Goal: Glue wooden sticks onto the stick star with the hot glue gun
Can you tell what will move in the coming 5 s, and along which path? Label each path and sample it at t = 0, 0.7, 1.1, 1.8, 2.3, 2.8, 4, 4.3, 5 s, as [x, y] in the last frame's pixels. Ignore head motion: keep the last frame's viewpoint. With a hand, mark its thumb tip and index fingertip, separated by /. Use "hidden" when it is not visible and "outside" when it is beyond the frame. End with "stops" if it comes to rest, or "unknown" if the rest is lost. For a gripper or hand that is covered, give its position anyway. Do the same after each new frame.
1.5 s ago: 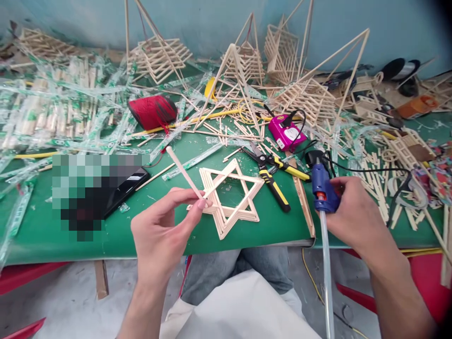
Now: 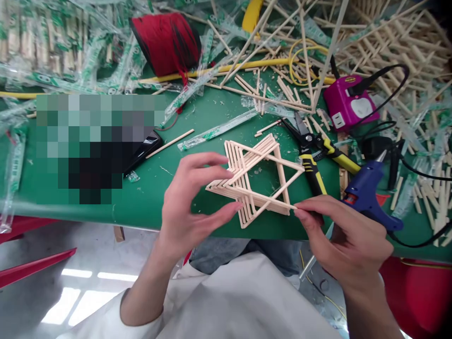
wooden stick: [260, 197] [257, 196] [258, 196] [259, 195] [260, 194] [260, 193] [262, 194] [263, 193] [240, 195]
left hand: [243, 200]/[234, 177] [248, 197]/[248, 191] [247, 194]/[248, 194] [245, 192]/[245, 189] [245, 190]/[250, 184] [246, 189]/[249, 185] [243, 187]/[247, 189] [245, 191]/[250, 174] [243, 216]/[231, 195]
right hand: [299, 215]/[295, 214] [294, 212]/[291, 210] [292, 209]/[288, 207] [289, 207]/[290, 206] [289, 206]/[292, 208] [287, 206]/[291, 208] [287, 207]/[289, 206] [291, 210]/[292, 202] [287, 220]/[281, 210]

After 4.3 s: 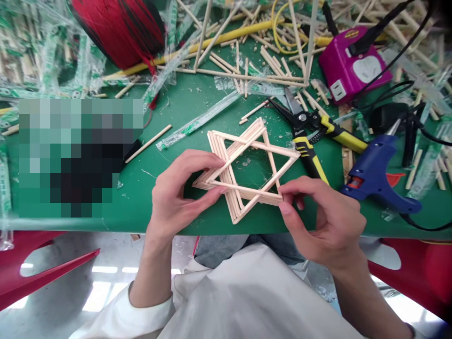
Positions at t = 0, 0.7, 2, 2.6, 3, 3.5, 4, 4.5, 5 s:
wooden stick: [246, 189] [224, 193] [224, 193] [224, 193] hidden hidden hidden hidden hidden
wooden stick: [148, 144] [148, 144] [143, 144] [156, 165] [252, 191] [245, 201] [234, 191] [228, 187] [235, 180]
six-pointed stick star: [246, 169] [242, 174] [223, 164] stops
left hand: [229, 188]/[228, 170] [232, 214]/[213, 194] [135, 152]/[146, 146] [155, 170]/[163, 172] [238, 190]/[242, 193] [240, 198]/[237, 208] [229, 196]/[221, 193] [217, 187]/[217, 193] [217, 189]/[217, 192]
right hand: [283, 203]/[281, 196] [281, 215]/[273, 204] [262, 248]/[256, 230] [307, 237]/[296, 245] [279, 191]/[261, 187] [277, 188]/[258, 188] [277, 182]/[256, 180] [265, 178]/[246, 174] [273, 173]/[263, 159]

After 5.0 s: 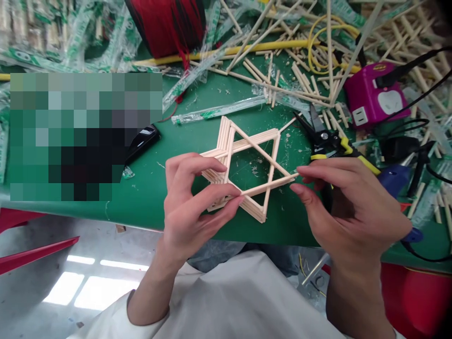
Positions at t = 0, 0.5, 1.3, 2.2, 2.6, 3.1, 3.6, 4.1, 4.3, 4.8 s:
blue hot glue gun: [397, 186] [397, 186] [397, 186] [397, 186] [397, 186] [397, 186] [397, 186] [377, 194] [410, 194] outside
wooden stick: [264, 186] [264, 186] [265, 183] [268, 189] [356, 252] hidden [374, 304] [374, 263] [365, 245] [355, 232]
left hand: [238, 192]/[241, 196] [235, 189]/[243, 192] [231, 186]/[240, 188] [235, 192]/[244, 193] [359, 261]/[351, 271] unknown
right hand: [296, 185]/[296, 170] [298, 183]/[296, 174] [295, 180]/[297, 161] [300, 185]/[304, 170] [373, 281]/[383, 315] unknown

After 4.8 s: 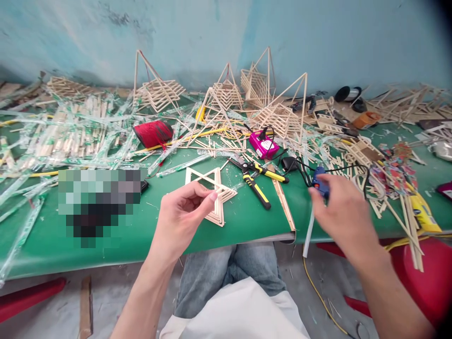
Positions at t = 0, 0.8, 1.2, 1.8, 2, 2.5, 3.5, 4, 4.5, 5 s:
wooden stick: [221, 193] [218, 190] [234, 192] [236, 192] [234, 190] [234, 175] hidden hidden hidden hidden
yellow and black cutters: [252, 172] [288, 187] [268, 211] [268, 213] [266, 212] [257, 199] [260, 187] [260, 185] [261, 191] [256, 184]
left hand: [220, 194]/[214, 206] [221, 191]/[216, 206] [232, 193]/[224, 212] [241, 191]/[229, 207] [234, 191]/[231, 201] [233, 179]/[236, 187] [235, 163]/[241, 169] [229, 166]/[238, 165] [229, 167]/[235, 166] [228, 163]/[232, 162]
right hand: [306, 190]/[311, 176] [284, 202]/[282, 179] [275, 226]/[272, 202] [273, 227]/[267, 205] [267, 224]/[262, 205] [251, 209]/[250, 201] [254, 196]/[262, 206] [253, 194]/[262, 205] [252, 195]/[256, 204] [247, 194]/[250, 187]

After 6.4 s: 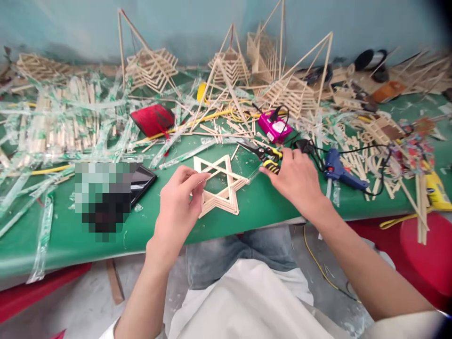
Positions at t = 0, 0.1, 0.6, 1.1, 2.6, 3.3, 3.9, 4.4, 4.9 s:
blue hot glue gun: [338, 169] [338, 169] [338, 169] [338, 169] [338, 169] [333, 166] [342, 171] [327, 176] [306, 182]
wooden stick: [210, 176] [211, 183] [228, 189] [217, 196] [218, 193] [213, 193] [208, 197] [195, 176] [189, 178]
left hand: [199, 181]/[210, 178] [202, 187]/[211, 184] [225, 191]/[225, 193] [211, 200]/[212, 199] [206, 206]/[199, 189] [210, 193]/[214, 192] [212, 192]/[215, 193] [188, 185]/[188, 187] [184, 188]/[185, 189]
right hand: [261, 167]/[277, 156] [260, 164]/[278, 151] [236, 185]/[230, 186] [233, 188]/[227, 188] [239, 190]/[234, 177] [324, 190]/[325, 161] [339, 179]/[344, 171] unknown

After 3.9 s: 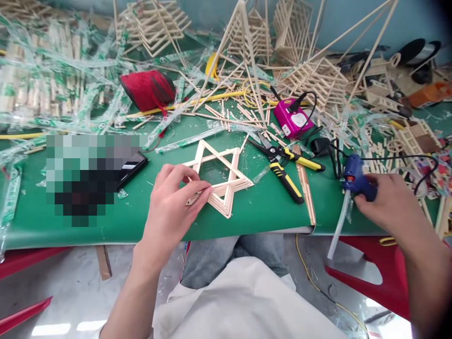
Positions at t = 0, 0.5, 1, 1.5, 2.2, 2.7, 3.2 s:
blue hot glue gun: [357, 179] [342, 183] [321, 188] [290, 195] [291, 196] [304, 194] [311, 194]
wooden stick: [205, 192] [191, 165] [184, 166] stops
clear and green plastic wrapper: hidden hidden hidden [242, 218] [243, 219] [252, 215] [252, 216]
left hand: [209, 186]/[213, 188] [181, 174]/[182, 177] [177, 177]/[177, 179] [174, 178]/[176, 179] [176, 179]/[176, 179] [175, 179]/[176, 179] [174, 181]/[176, 175]

